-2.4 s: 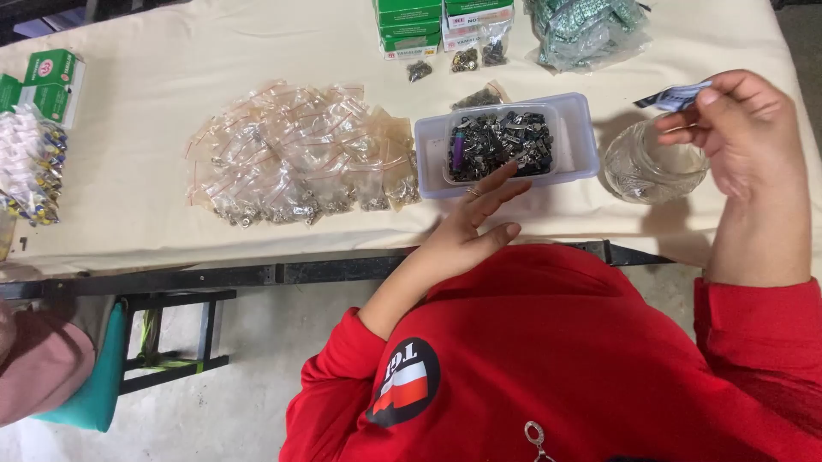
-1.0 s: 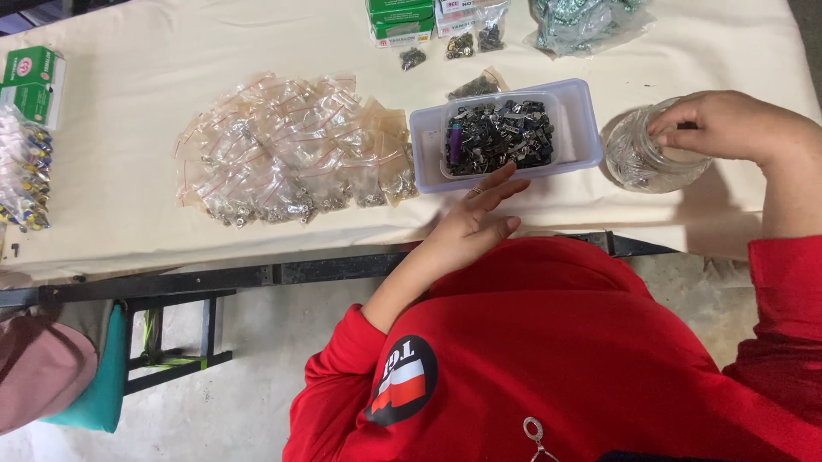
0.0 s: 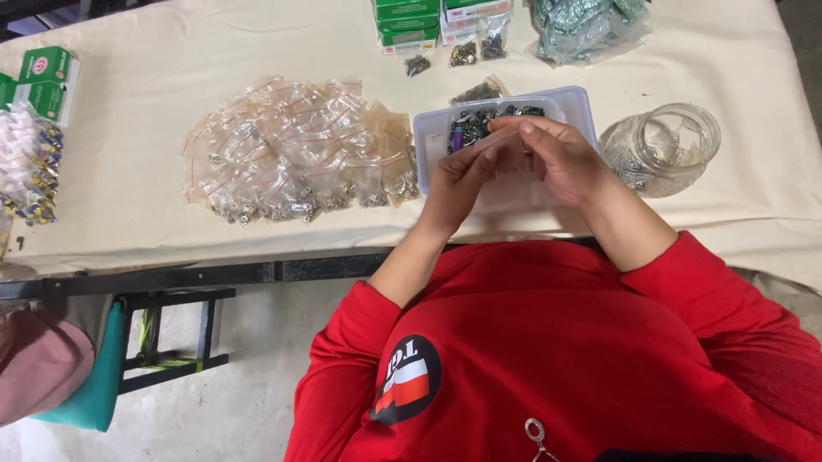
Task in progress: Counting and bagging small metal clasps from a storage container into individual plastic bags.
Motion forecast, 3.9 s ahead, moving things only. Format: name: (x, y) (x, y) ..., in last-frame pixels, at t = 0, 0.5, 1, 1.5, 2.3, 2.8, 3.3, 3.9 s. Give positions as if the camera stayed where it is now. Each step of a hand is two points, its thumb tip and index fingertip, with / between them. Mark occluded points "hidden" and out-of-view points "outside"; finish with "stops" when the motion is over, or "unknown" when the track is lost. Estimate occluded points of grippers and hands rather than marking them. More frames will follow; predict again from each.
small clear zip bag: (502, 145) (492, 159) (479, 218) (488, 227) (458, 182) (429, 158) stops
left hand: (506, 139)/(522, 148) (498, 166)/(490, 165) (491, 201)/(505, 180) (499, 239)/(513, 205) (460, 196)/(468, 165) (433, 167)/(430, 137) (443, 168)/(442, 138) (443, 169)/(437, 136)
right hand: (516, 122)/(490, 119) (504, 163)/(502, 152) (501, 208)/(484, 195) (495, 226)/(493, 230) (521, 115)/(510, 113) (487, 139)/(486, 141) (529, 100)/(528, 99) (472, 137)/(474, 139)

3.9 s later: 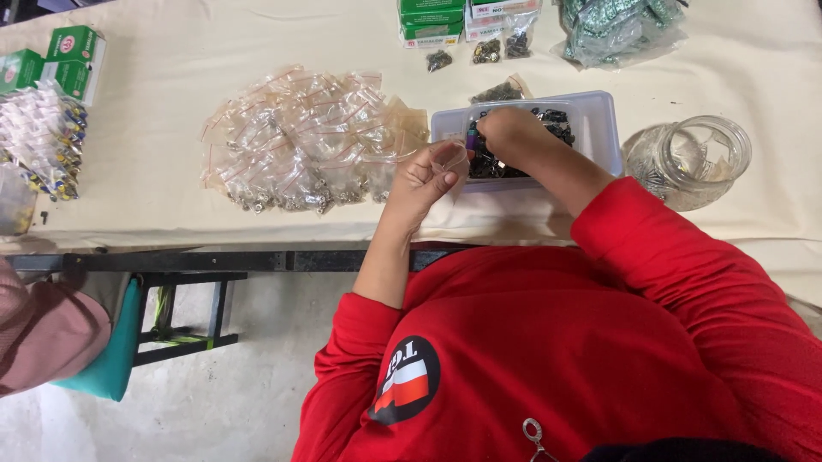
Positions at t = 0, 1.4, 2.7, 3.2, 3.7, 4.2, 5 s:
handful of dark metal clasps: hidden (558, 112) hidden (537, 151) (535, 149) (533, 148) (542, 133)
right hand: (492, 138)/(494, 140) (561, 76)/(550, 97) (526, 145)/(523, 145) (521, 136)/(522, 137) (503, 155)/(497, 155) (518, 131)/(516, 137) (504, 148)/(502, 150)

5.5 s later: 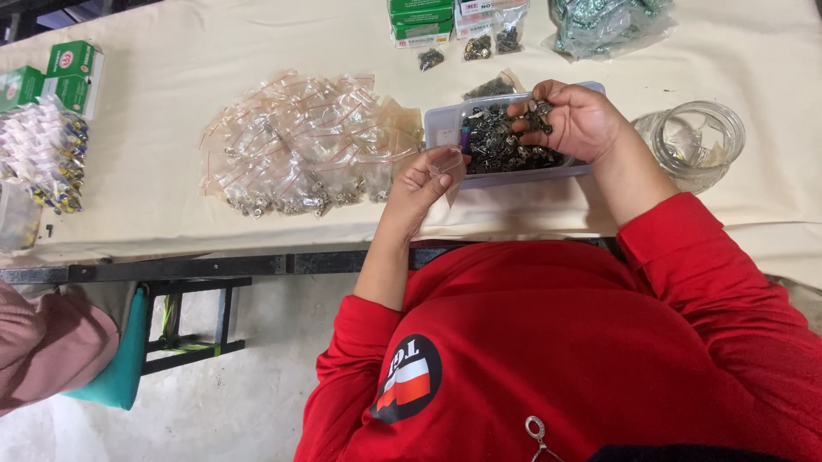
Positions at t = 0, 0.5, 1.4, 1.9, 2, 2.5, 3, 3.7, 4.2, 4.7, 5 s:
small clear zip bag: (447, 171) (443, 171) (445, 171) (450, 177) (455, 180) (457, 190) (473, 162) (495, 163) (491, 162) (484, 166) (484, 166)
handful of dark metal clasps: (537, 118) hidden hidden (531, 127) (531, 117) (533, 117) (534, 117) (530, 130) (518, 132) (513, 142) (508, 137)
left hand: (451, 175)/(449, 146) (450, 176)/(448, 145) (451, 178)/(449, 148) (458, 183)/(455, 155) (462, 187)/(461, 159) (463, 200)/(461, 173) (496, 178)/(473, 144) (517, 176)/(500, 145) (515, 171)/(499, 143) (508, 171)/(493, 144) (508, 172)/(494, 148)
right hand: (547, 96)/(536, 98) (495, 133)/(501, 135) (478, 127)/(486, 123) (512, 108)/(511, 115) (525, 93)/(524, 101) (474, 125)/(483, 126) (524, 124)/(524, 110) (521, 125)/(519, 128) (509, 138)/(500, 129) (498, 149)/(489, 144) (512, 147)/(491, 133)

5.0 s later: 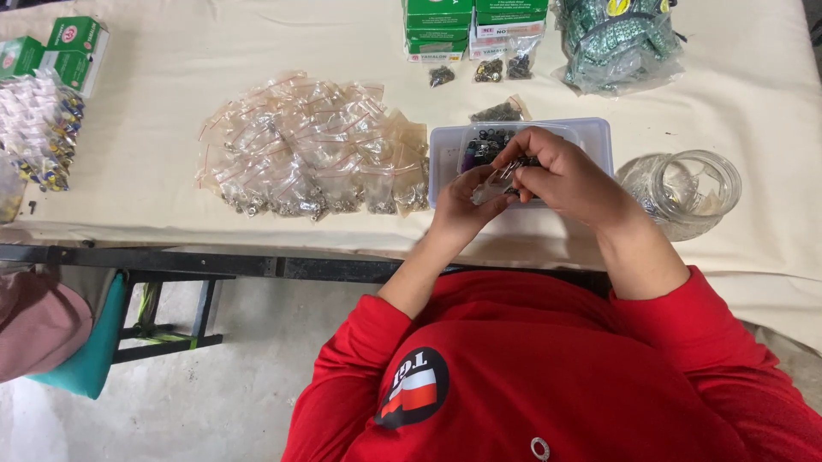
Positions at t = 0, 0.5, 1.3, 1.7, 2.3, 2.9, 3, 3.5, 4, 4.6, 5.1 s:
handful of dark metal clasps: (519, 164) (521, 167) (541, 145) (534, 148) (535, 163) (525, 160) (524, 159) (523, 146) (540, 148) (530, 156) (529, 162)
right hand: (522, 174)/(503, 158) (517, 178)/(500, 164) (547, 130)/(533, 120) (530, 156)/(515, 140) (517, 178)/(510, 155) (518, 168)/(502, 161) (523, 166)/(504, 158) (532, 160)/(514, 134) (538, 130)/(528, 114) (506, 164)/(504, 155) (521, 162)/(510, 151)

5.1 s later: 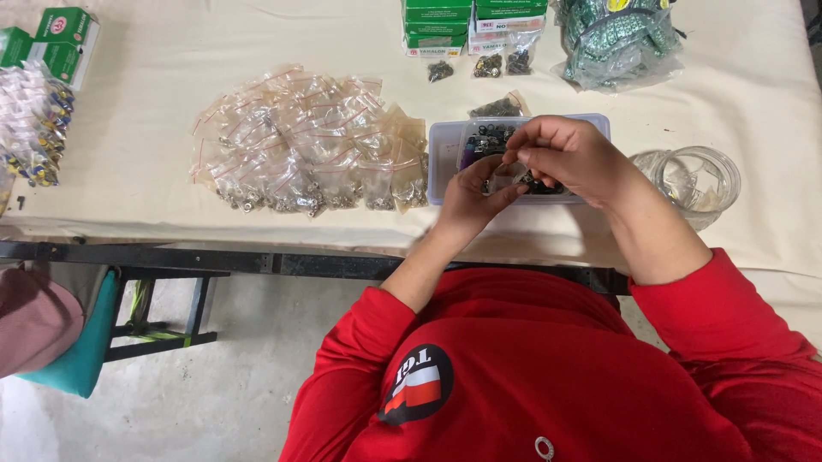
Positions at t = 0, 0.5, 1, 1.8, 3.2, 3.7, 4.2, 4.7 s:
small clear zip bag: (501, 177) (497, 180) (496, 182) (501, 176) (450, 156) stops
left hand: (527, 190)/(514, 159) (523, 190)/(513, 164) (525, 188)/(514, 159) (527, 189)/(513, 161) (471, 160)/(455, 132) (479, 163)/(463, 137) stops
right hand: (523, 158)/(511, 147) (522, 168)/(502, 164) (512, 184)/(502, 173) (520, 148)/(507, 129) (502, 185)/(499, 177) (535, 164)/(532, 153) (540, 134)/(543, 137) (536, 175)/(529, 164)

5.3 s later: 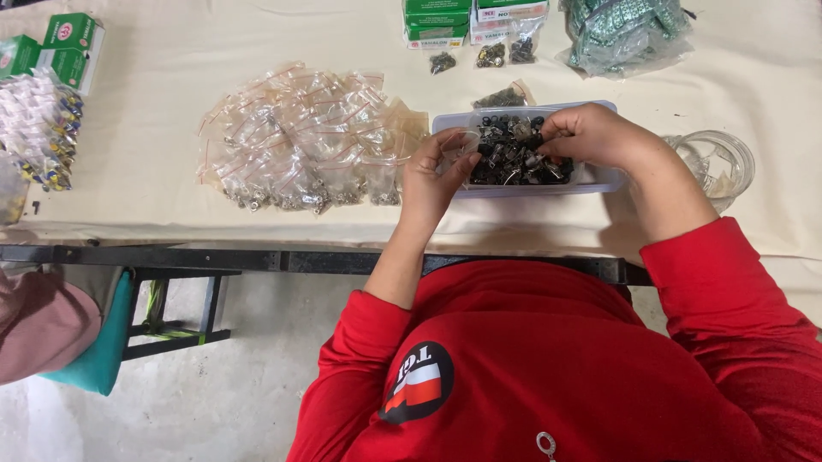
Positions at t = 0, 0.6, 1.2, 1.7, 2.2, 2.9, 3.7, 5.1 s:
small clear zip bag: (456, 151) (458, 152) (461, 153) (457, 152) (455, 152) (457, 155) (456, 153) (504, 155)
handful of dark metal clasps: (547, 141) hidden hidden (532, 140) (539, 143) (549, 146) hidden (536, 129)
left hand: (478, 155)/(462, 129) (482, 156)/(467, 132) (489, 160)/(472, 134) (479, 158)/(464, 132) (476, 159)/(463, 132) (480, 161)/(465, 135) (475, 157)/(462, 132) (524, 167)/(507, 135)
right hand: (545, 152)/(537, 145) (532, 170)/(526, 167) (490, 164)/(484, 161) (518, 117)/(516, 123) (485, 168)/(480, 161) (535, 121)/(530, 131) (486, 150)/(483, 146) (529, 124)/(522, 128)

